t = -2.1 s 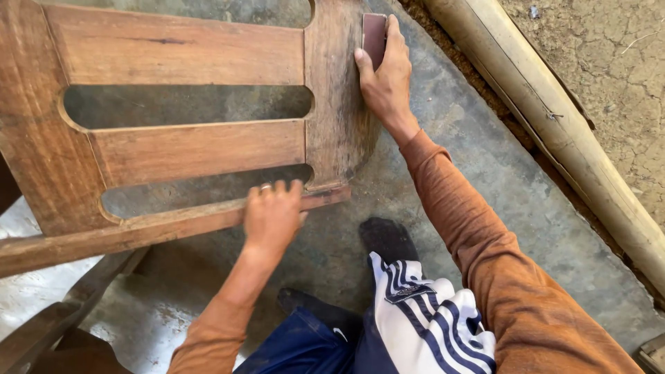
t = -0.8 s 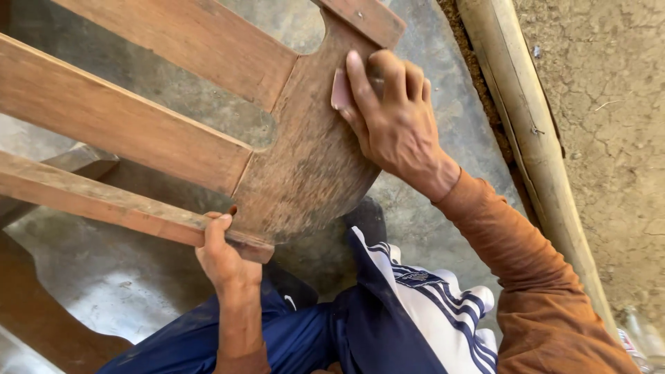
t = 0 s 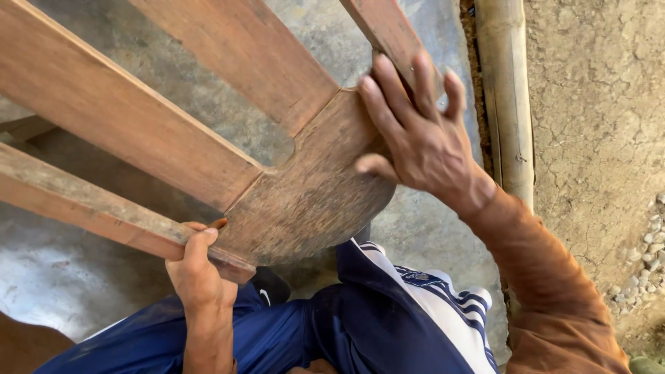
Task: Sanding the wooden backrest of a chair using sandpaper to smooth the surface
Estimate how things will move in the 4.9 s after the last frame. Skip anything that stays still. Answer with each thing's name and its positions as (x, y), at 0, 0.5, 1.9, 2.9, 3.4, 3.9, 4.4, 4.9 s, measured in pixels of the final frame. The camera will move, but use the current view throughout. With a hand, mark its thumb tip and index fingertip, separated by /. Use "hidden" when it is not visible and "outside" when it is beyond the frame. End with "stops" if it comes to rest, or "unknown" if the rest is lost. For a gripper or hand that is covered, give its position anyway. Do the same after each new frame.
wooden slatted chair backrest: (135, 116) (141, 123) (140, 115) (222, 41) (234, 13) (203, 49) (212, 52) (200, 38)
folded reddish-brown sandpaper: (380, 91) (387, 103) (386, 114) (388, 176) (497, 61) (465, 107) (536, 13) (492, 72)
left hand: (205, 236)/(203, 232) (201, 236)/(199, 232) (211, 233)/(207, 228) (318, 176)/(323, 161) (335, 164)/(341, 146) (310, 188)/(317, 173) stops
right hand: (355, 173)/(367, 88) (363, 181)/(380, 92) (363, 191)/(382, 106) (381, 237)/(399, 164) (435, 159)/(477, 87) (423, 174)/(476, 92) (443, 96)/(524, 30) (422, 131)/(497, 62)

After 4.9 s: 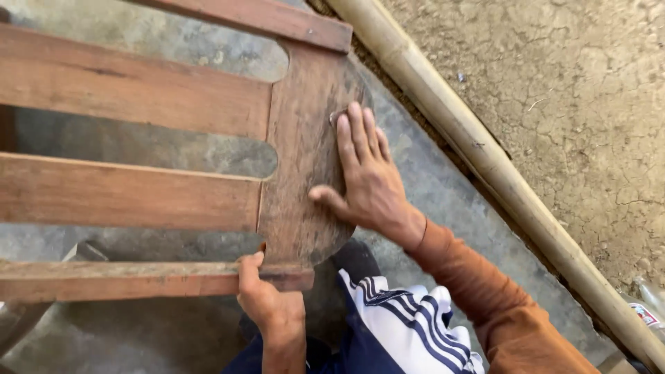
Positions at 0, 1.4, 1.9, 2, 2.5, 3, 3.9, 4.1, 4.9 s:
wooden slatted chair backrest: (125, 195) (139, 179) (154, 181) (158, 170) (179, 158) (171, 157) (128, 191) (131, 195) (139, 212)
folded reddish-brown sandpaper: (340, 119) (352, 174) (364, 122) (373, 81) (355, 194) (378, 121) (316, 140) (336, 127) (323, 169)
left hand: (253, 261)/(262, 245) (258, 246)/(269, 229) (268, 240)/(275, 226) (271, 234)/(276, 223) (293, 204)/(287, 203) (285, 223)/(290, 211) (257, 259)/(262, 250) (260, 262)/(259, 255) (256, 276)/(255, 267)
right hand: (308, 185)/(344, 109) (325, 237)/(355, 162) (335, 197)/(367, 124) (335, 163)/(372, 95) (341, 250)/(359, 173) (350, 194)/(368, 126) (311, 226)/(318, 136) (321, 208)/(322, 136) (309, 282)/(286, 223)

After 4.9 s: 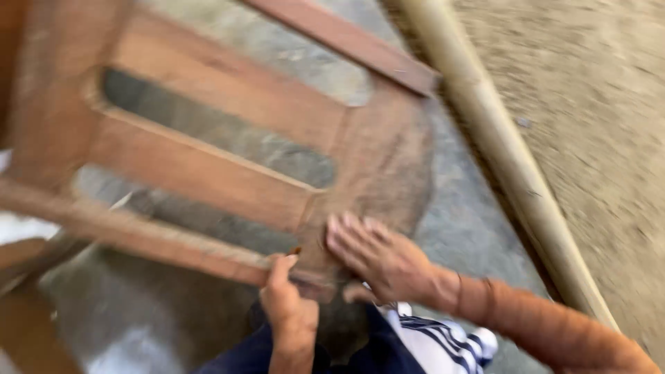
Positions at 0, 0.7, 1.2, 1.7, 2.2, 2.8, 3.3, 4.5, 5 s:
wooden slatted chair backrest: (197, 171) (238, 184) (244, 179) (226, 202) (226, 202) (226, 202) (226, 202) (242, 187) (257, 170)
folded reddish-brown sandpaper: (381, 175) (362, 200) (352, 221) (322, 211) (289, 235) (116, 257) (13, 269) (88, 240) (70, 233)
left hand: (283, 264)/(284, 256) (290, 256)/(292, 261) (283, 253)/(279, 255) (167, 297)/(163, 299) outside (141, 300)/(90, 267) (20, 284)/(36, 262) (97, 234)/(93, 228) (77, 231)/(60, 231)
right hand: (344, 281)/(336, 216) (377, 191)/(368, 172) (351, 211)/(348, 197) (322, 197)/(320, 190) (290, 219)/(290, 219) (113, 255)/(116, 253) (135, 215)/(139, 192) (248, 63)/(260, 53) unknown

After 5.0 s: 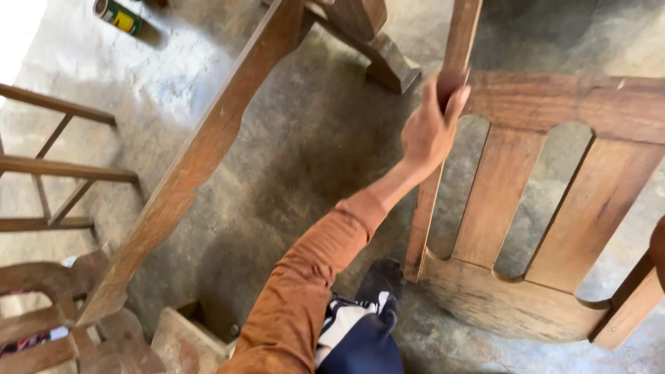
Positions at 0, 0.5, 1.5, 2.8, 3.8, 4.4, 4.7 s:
wooden slatted chair backrest: (501, 187) (509, 187) (496, 203) (506, 198) (521, 194) (512, 194) (512, 194)
folded reddish-brown sandpaper: (450, 86) (453, 73) (454, 2) hidden (464, 67) (448, 87) (442, 67)
left hand: (464, 97)/(442, 73) (465, 85)/(445, 62) (466, 2)/outside outside (455, 123)/(464, 64) (434, 127)/(442, 96) (441, 116)/(446, 72)

